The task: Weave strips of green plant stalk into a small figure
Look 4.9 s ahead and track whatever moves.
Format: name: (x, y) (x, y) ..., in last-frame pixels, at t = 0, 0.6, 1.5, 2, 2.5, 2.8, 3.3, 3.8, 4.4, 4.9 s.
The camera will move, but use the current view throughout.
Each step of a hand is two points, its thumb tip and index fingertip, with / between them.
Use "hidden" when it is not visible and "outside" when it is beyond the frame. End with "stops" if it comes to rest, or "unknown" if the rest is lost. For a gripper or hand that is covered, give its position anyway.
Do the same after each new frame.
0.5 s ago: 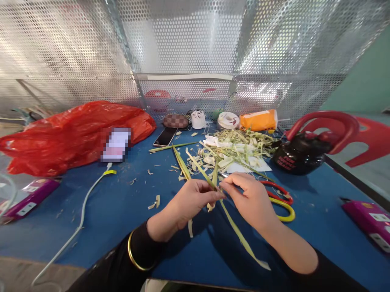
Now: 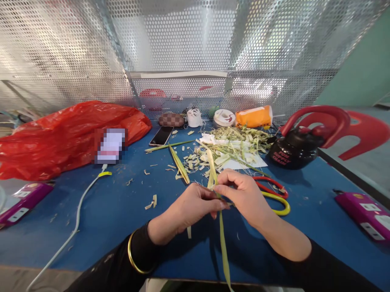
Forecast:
woven bunch of green plant strips: (217, 195) (216, 191) (216, 192) (216, 190) (213, 186) (209, 183) (210, 185) (209, 181) (207, 186) (209, 183)
left hand: (227, 206)/(227, 212) (220, 181)/(225, 197) (228, 202)/(226, 208) (222, 182)/(224, 197) (217, 181)/(217, 190) (210, 173)/(210, 184) (213, 176)/(214, 190) (210, 174)/(212, 187) (207, 177)/(208, 178) (210, 174)/(211, 184)
right hand: (215, 186)/(222, 192) (222, 170)/(219, 182) (214, 187)/(219, 194) (221, 173)/(216, 181) (224, 175)/(221, 179) (214, 187)/(221, 199) (221, 176)/(220, 167) (228, 173)/(224, 173) (212, 190)/(220, 203) (223, 174)/(224, 159)

